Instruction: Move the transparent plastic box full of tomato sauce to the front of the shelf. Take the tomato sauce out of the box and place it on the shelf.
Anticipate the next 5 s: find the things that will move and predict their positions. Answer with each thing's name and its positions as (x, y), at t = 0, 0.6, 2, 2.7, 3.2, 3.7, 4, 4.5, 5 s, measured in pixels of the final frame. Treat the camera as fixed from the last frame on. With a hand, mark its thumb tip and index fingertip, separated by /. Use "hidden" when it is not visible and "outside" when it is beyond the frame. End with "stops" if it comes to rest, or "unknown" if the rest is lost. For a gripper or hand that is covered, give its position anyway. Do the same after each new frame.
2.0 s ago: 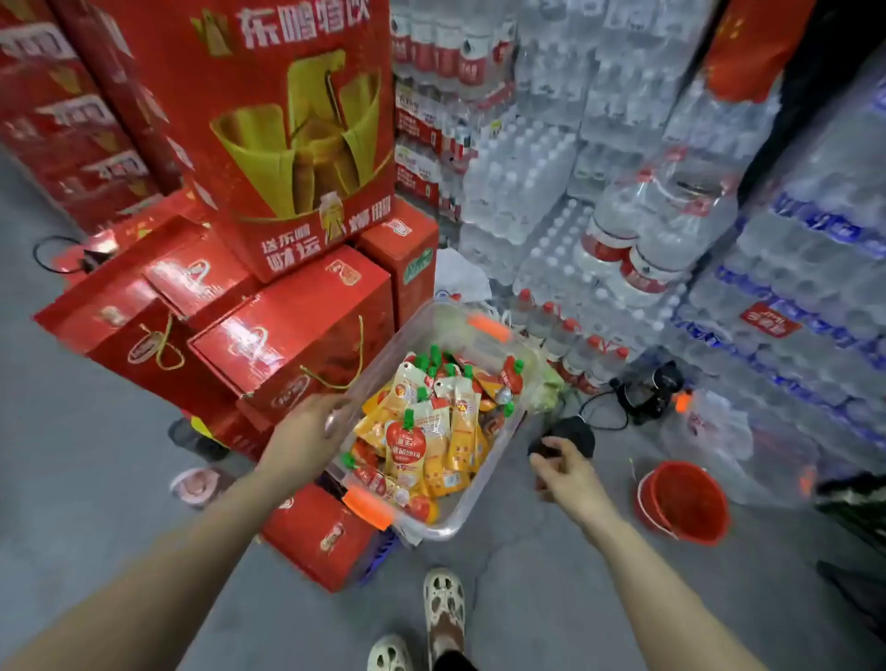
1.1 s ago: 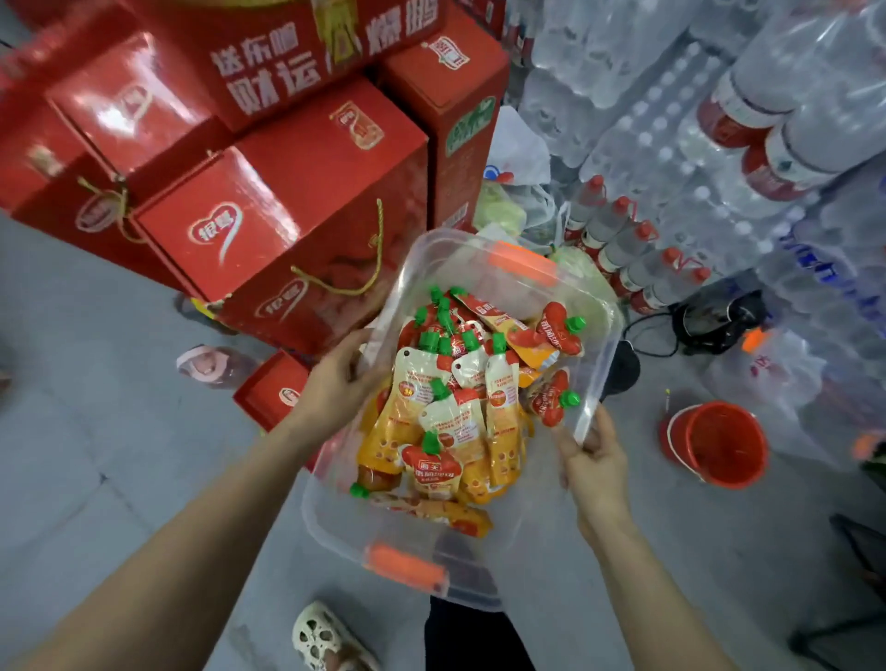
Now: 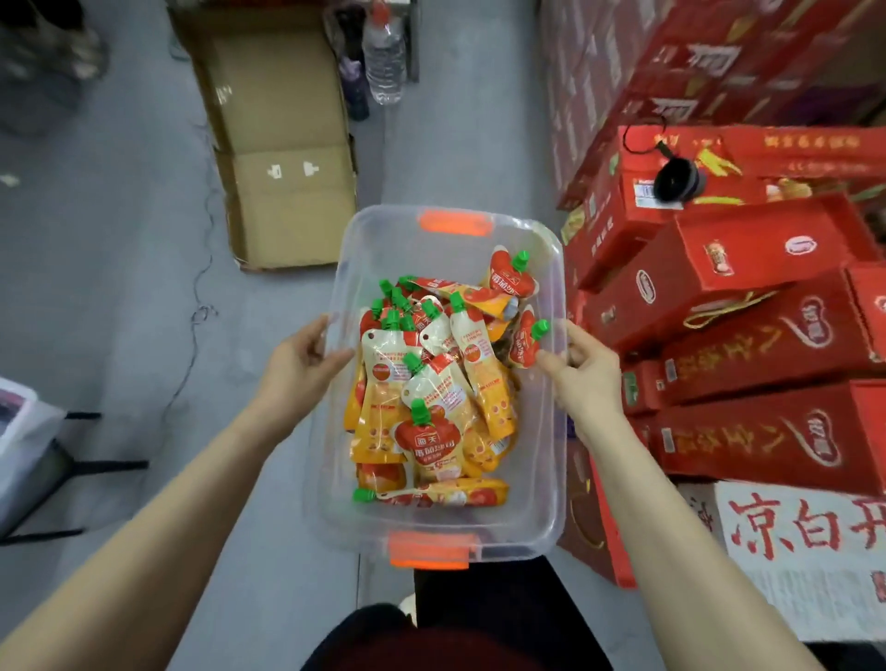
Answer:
transparent plastic box with orange latches: (443, 387) (450, 106) outside outside outside outside stops
tomato sauce pouch with green cap: (431, 445) (431, 445) (431, 445) (431, 445) (431, 445) (431, 445) outside outside outside
tomato sauce pouch with green cap: (482, 371) (482, 371) (482, 371) (482, 371) (482, 371) (482, 371) outside outside outside
left hand: (351, 350)/(333, 317) outside outside outside outside outside outside outside outside
right hand: (539, 353)/(553, 317) (520, 8)/outside outside outside outside outside outside outside outside

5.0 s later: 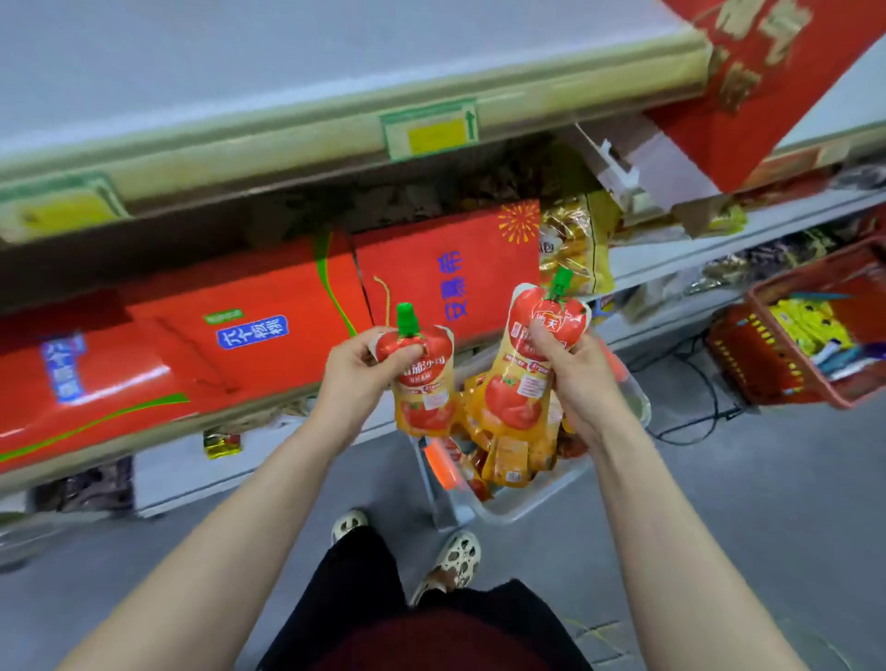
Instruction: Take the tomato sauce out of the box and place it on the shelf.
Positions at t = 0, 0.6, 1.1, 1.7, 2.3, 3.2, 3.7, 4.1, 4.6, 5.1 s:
tomato sauce pouch with green cap: (419, 380) outside outside outside outside outside outside outside stops
tomato sauce pouch with green cap: (530, 367) outside outside outside outside outside outside hidden hidden hidden
left hand: (418, 352)/(413, 354) outside outside outside outside outside outside outside (146, 389)/(157, 368) (473, 412)/(478, 377)
right hand: (525, 325)/(520, 322) (24, 140)/(21, 121) outside outside outside outside outside outside (320, 425)/(324, 409) (533, 443)/(553, 427)

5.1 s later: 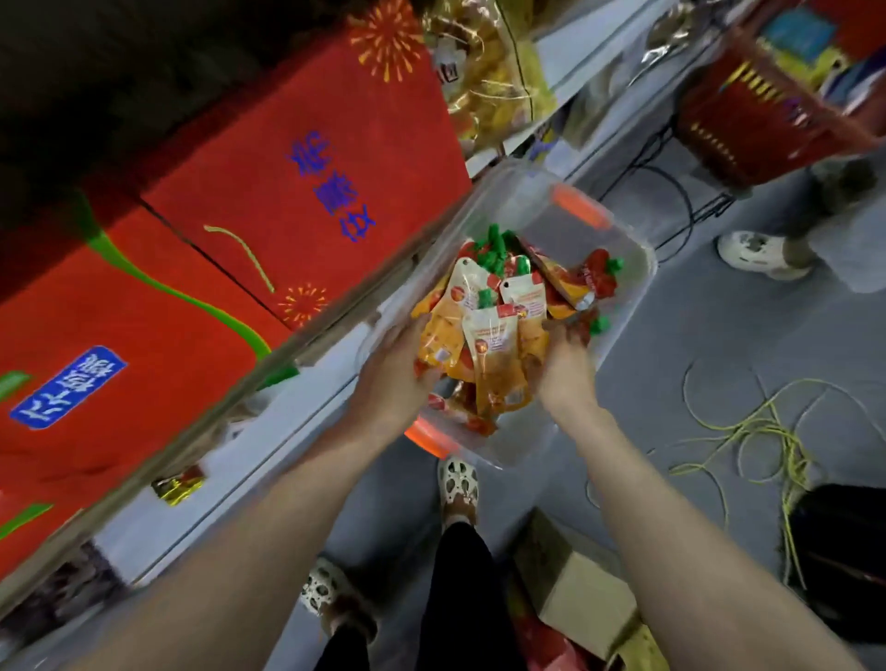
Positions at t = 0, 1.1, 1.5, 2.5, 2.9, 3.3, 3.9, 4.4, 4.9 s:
tomato sauce pouch with green cap: (448, 318) (457, 343) (313, 446) hidden hidden hidden hidden hidden hidden
tomato sauce pouch with green cap: (496, 357) (548, 327) (433, 363) hidden hidden hidden hidden hidden hidden
left hand: (440, 364)/(427, 312) (467, 349)/(440, 319) (367, 435)/(297, 373) unknown
right hand: (528, 362)/(546, 330) (532, 303)/(540, 301) (402, 333)/(407, 299) unknown

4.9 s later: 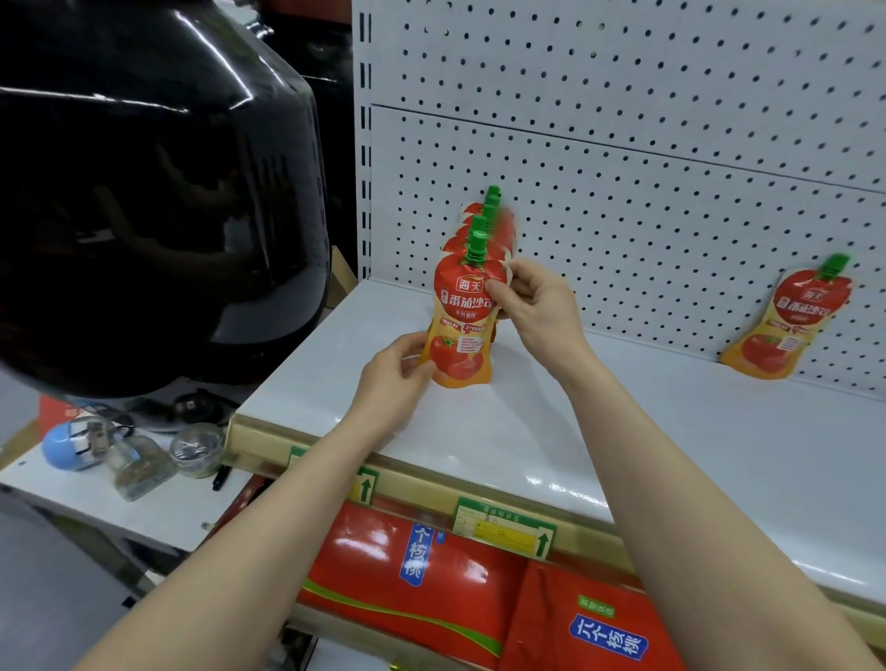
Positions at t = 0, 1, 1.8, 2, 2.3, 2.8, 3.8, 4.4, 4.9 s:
tomato sauce pouch with green cap: outside outside outside outside outside outside outside (582, 391) (580, 347)
tomato sauce pouch with green cap: hidden outside outside outside outside outside outside (625, 319) (562, 258)
left hand: (435, 360)/(436, 336) outside outside outside outside outside outside/(660, 658) (574, 376)/(568, 351) (567, 344)/(564, 325)
right hand: (489, 281)/(487, 279) outside outside outside outside outside outside (616, 302)/(625, 294) (569, 258)/(577, 256)

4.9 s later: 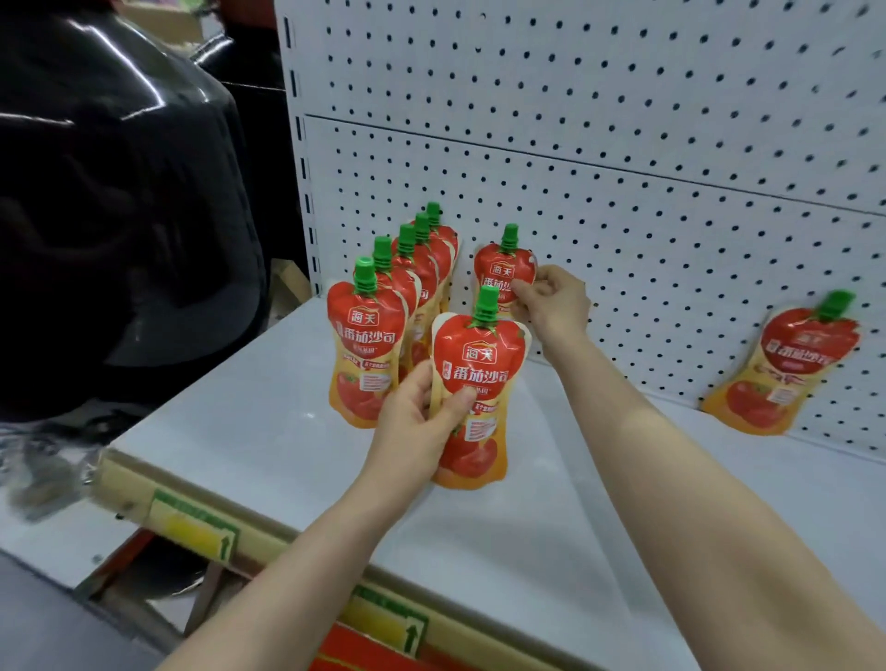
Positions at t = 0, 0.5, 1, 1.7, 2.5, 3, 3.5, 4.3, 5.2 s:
tomato sauce pouch with green cap: (473, 398) (492, 401) (527, 361) (493, 308) (495, 285) stops
left hand: (471, 390)/(473, 367) (490, 387)/(487, 361) (492, 399)/(476, 367) (493, 376)/(464, 334) (553, 510)/(566, 468) outside outside outside outside
right hand: (514, 284)/(521, 283) (547, 273)/(524, 311) (550, 318)/(551, 316) (505, 276)/(503, 268) (678, 525)/(673, 504) outside outside outside outside

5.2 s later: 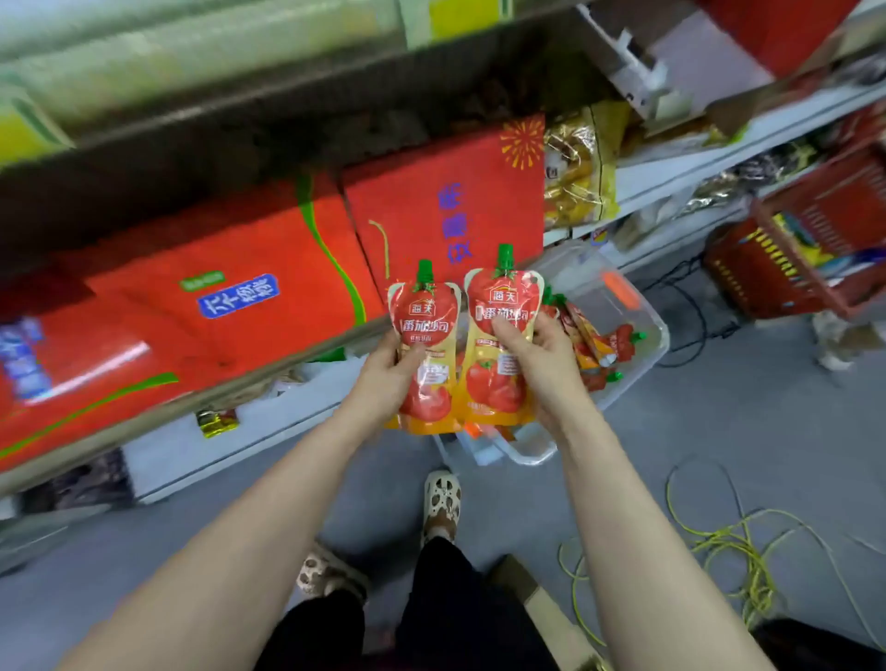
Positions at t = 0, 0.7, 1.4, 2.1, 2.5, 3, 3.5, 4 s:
tomato sauce pouch with green cap: (425, 356) outside hidden hidden outside outside outside outside
tomato sauce pouch with green cap: (498, 346) outside outside outside stops
left hand: (423, 346)/(424, 329) outside unknown
right hand: (490, 319)/(492, 312) outside unknown

